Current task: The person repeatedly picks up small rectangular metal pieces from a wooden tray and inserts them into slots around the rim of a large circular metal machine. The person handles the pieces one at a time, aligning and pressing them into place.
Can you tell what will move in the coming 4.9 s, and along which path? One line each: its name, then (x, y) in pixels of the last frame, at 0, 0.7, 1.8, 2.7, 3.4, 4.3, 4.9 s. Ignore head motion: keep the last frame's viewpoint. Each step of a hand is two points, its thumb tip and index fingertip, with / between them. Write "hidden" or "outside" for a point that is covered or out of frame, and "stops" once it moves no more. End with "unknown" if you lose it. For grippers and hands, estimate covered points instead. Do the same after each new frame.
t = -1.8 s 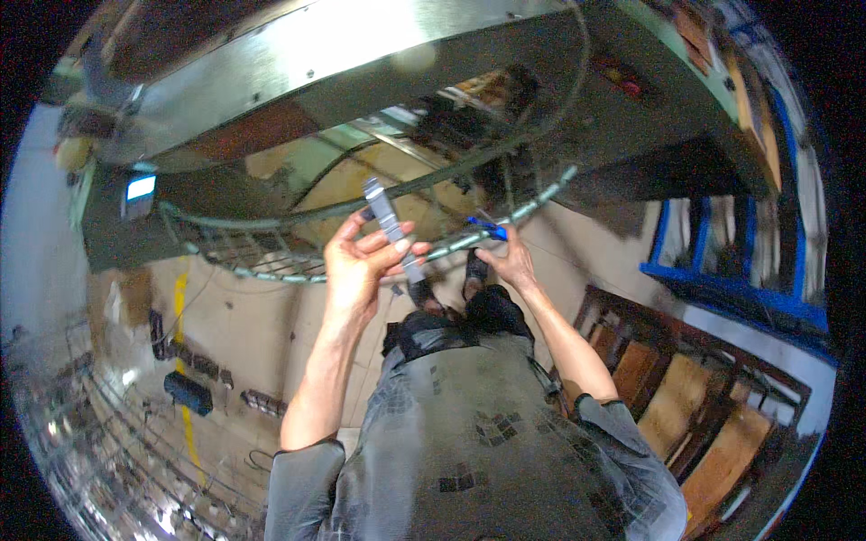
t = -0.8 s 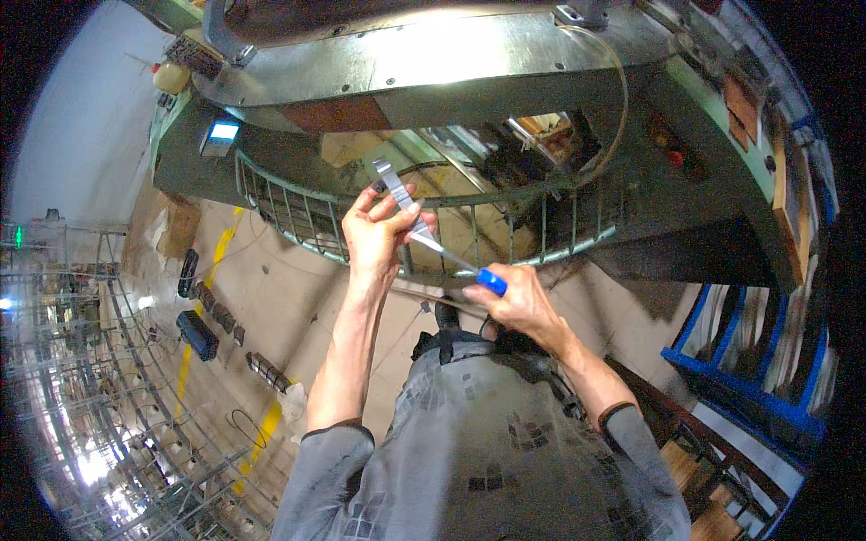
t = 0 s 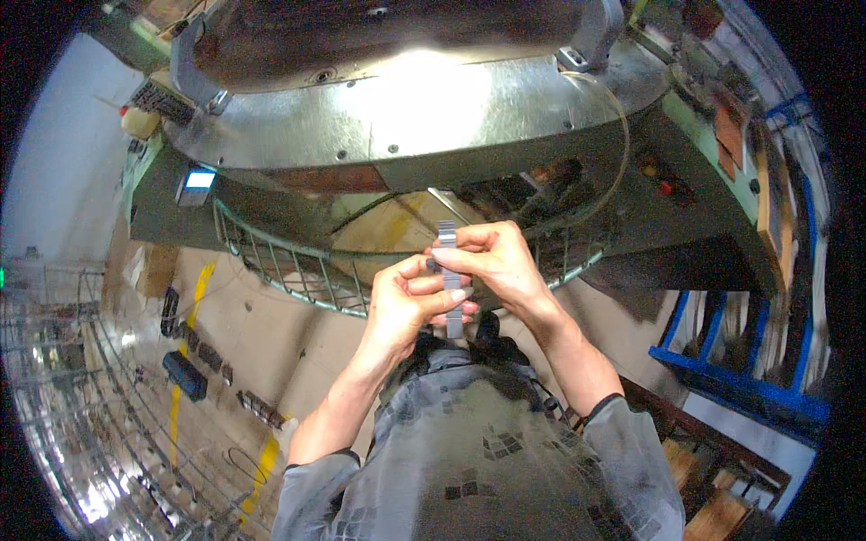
stack of thin flat metal strips: (451, 279) (417, 267) (435, 291) (434, 291) (427, 267) (423, 261) (421, 257)
left hand: (463, 293)/(453, 266) (422, 279)/(423, 253) (426, 310)/(434, 288) (423, 307)/(429, 287) (422, 288)/(421, 259) (418, 284)/(417, 254) (418, 273)/(418, 250)
right hand: (443, 255)/(437, 252) (423, 211)/(428, 233) (435, 251)/(441, 263) (430, 259)/(443, 271) (445, 245)/(447, 253) (440, 227)/(446, 244) (423, 240)/(427, 249)

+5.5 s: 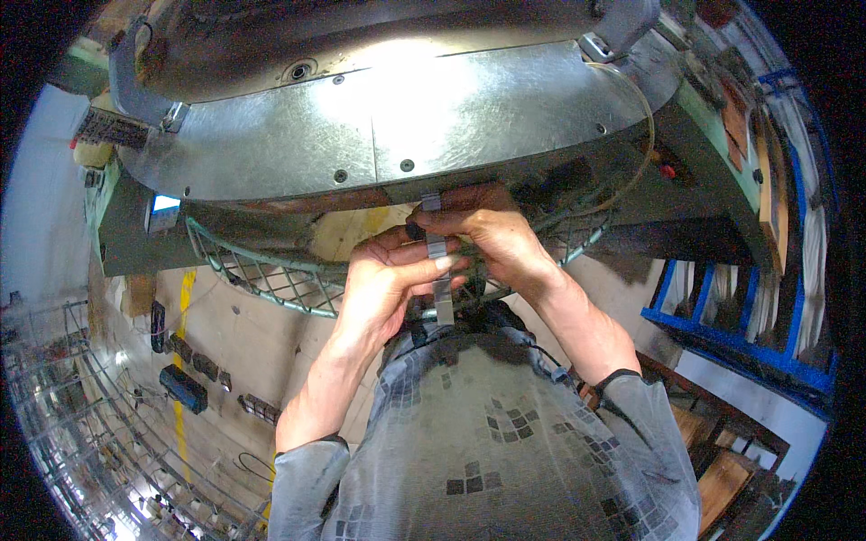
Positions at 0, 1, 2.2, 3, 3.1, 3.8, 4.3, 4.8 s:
stack of thin flat metal strips: (438, 257) (455, 296) (443, 295) (400, 28) outside outside hidden hidden
left hand: (446, 260)/(437, 233) (464, 318)/(460, 277) (453, 310)/(445, 277) (431, 28)/(411, 10) outside outside outside outside
right hand: (429, 228)/(421, 224) (443, 273)/(439, 255) (464, 249)/(442, 254) (460, 94)/(446, 64) (455, 27)/(446, 15) outside outside outside

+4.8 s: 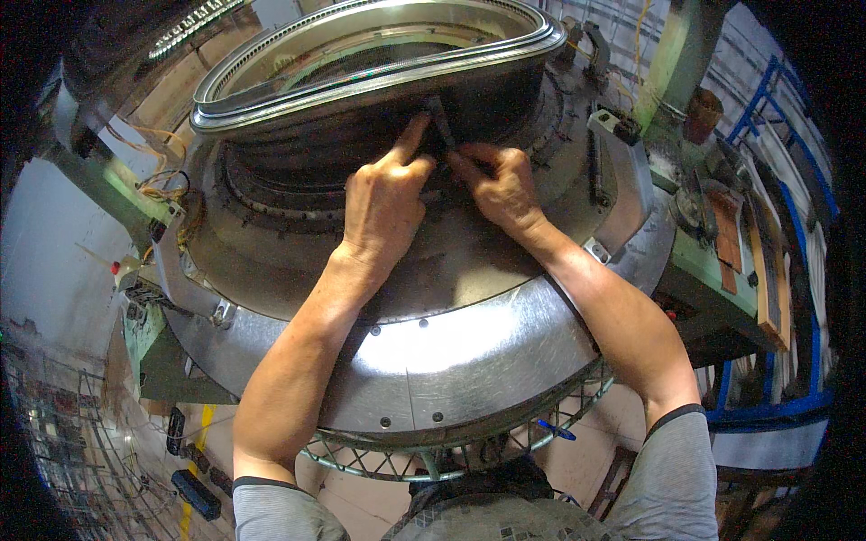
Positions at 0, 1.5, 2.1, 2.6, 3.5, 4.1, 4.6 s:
left hand: (404, 182)/(418, 170) (410, 179)/(422, 175) (418, 176)/(422, 178) (413, 178)/(421, 180) (406, 185)/(427, 178) (412, 175)/(432, 161) (395, 174)/(434, 110)
right hand: (450, 161)/(450, 156) (453, 159)/(455, 157) (453, 156)/(456, 155) (453, 156)/(454, 154) (461, 165)/(457, 157) (455, 157)/(459, 157) (458, 187)/(470, 187)

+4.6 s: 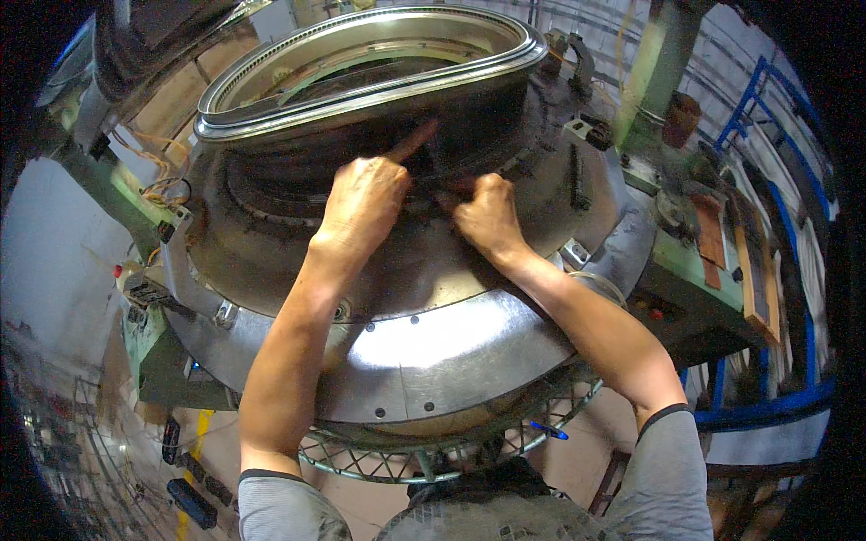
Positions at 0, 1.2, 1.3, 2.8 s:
left hand: (388, 183)/(424, 123) (385, 163)/(423, 104) (385, 162)/(423, 103) (402, 164)/(394, 157)
right hand: (447, 195)/(458, 195) (432, 142)/(450, 140) (436, 135)/(455, 134) (414, 187)/(409, 176)

